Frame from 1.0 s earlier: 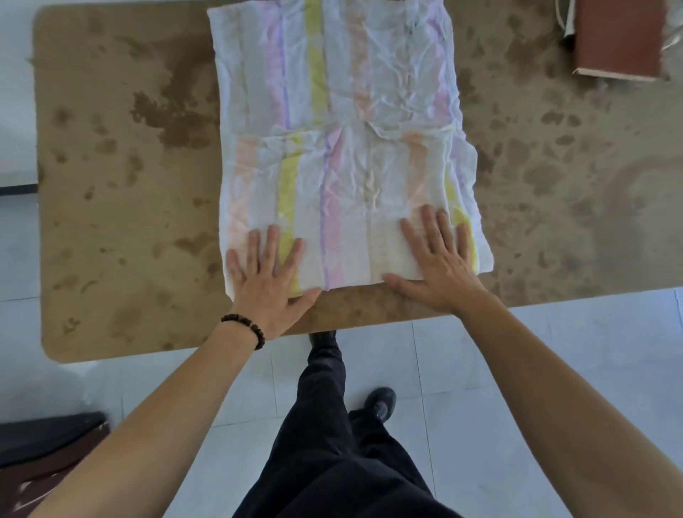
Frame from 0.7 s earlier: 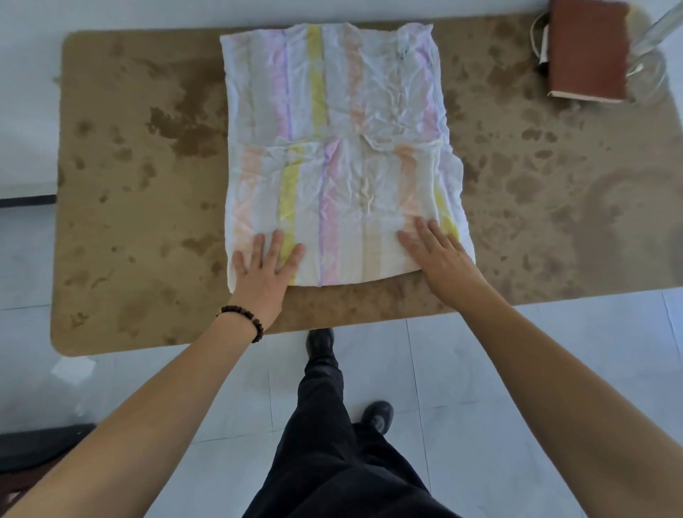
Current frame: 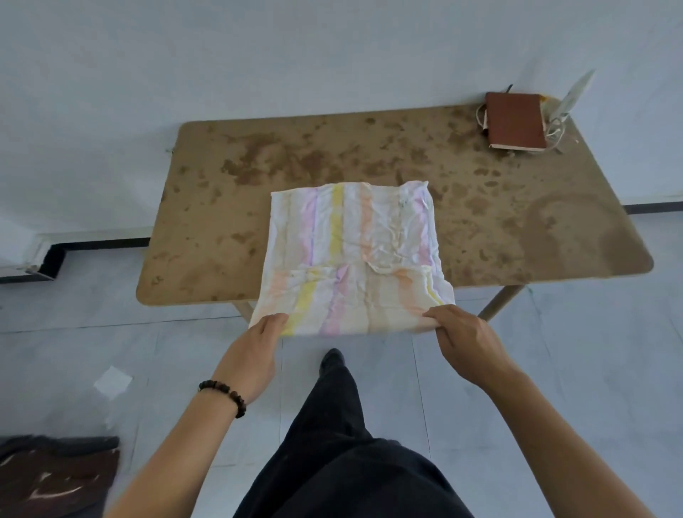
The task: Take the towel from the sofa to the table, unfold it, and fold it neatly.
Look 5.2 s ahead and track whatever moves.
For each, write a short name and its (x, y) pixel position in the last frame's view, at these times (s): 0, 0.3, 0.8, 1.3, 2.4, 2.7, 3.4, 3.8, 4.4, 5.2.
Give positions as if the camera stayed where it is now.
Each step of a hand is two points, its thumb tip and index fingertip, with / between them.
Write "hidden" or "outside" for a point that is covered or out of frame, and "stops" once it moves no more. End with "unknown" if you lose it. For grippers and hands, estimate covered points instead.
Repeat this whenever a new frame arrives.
white towel with pastel stripes: (350, 262) (359, 245) (349, 219) (348, 221) (350, 217) (351, 203) (286, 219) (284, 207) (295, 221) (286, 209)
left hand: (263, 341)/(283, 309) (277, 261)/(285, 251) (290, 176)/(292, 177) (316, 214)/(305, 196) (426, 265)/(418, 250) (398, 228)/(390, 228) (255, 255)/(258, 261) (241, 205)/(234, 203) (286, 211)/(275, 194) (267, 193)/(265, 199)
right hand: (441, 323)/(427, 318) (455, 247)/(456, 256) (409, 169)/(410, 169) (376, 214)/(393, 193) (406, 186)/(410, 190) (400, 171)/(407, 179) (246, 176)/(264, 179) (310, 182)/(314, 168) (312, 218)/(326, 198) (305, 194)/(317, 199)

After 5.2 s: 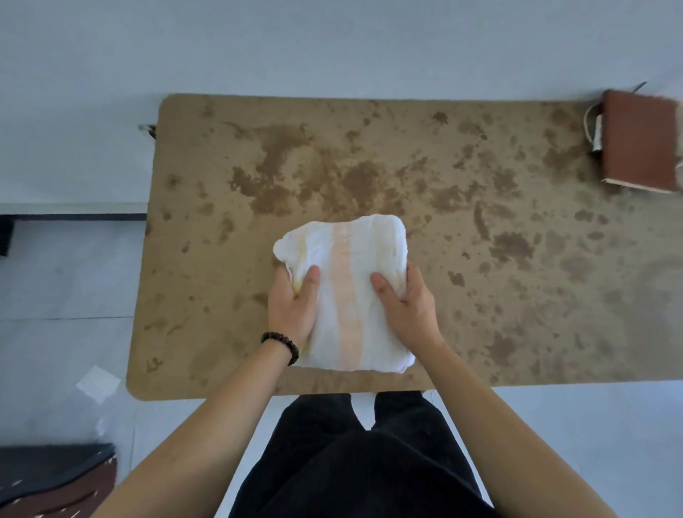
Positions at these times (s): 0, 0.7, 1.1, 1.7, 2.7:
white towel with pastel stripes: (345, 294) outside outside outside outside
left hand: (316, 267)/(311, 270) outside outside outside outside
right hand: (375, 275)/(387, 277) outside outside outside outside

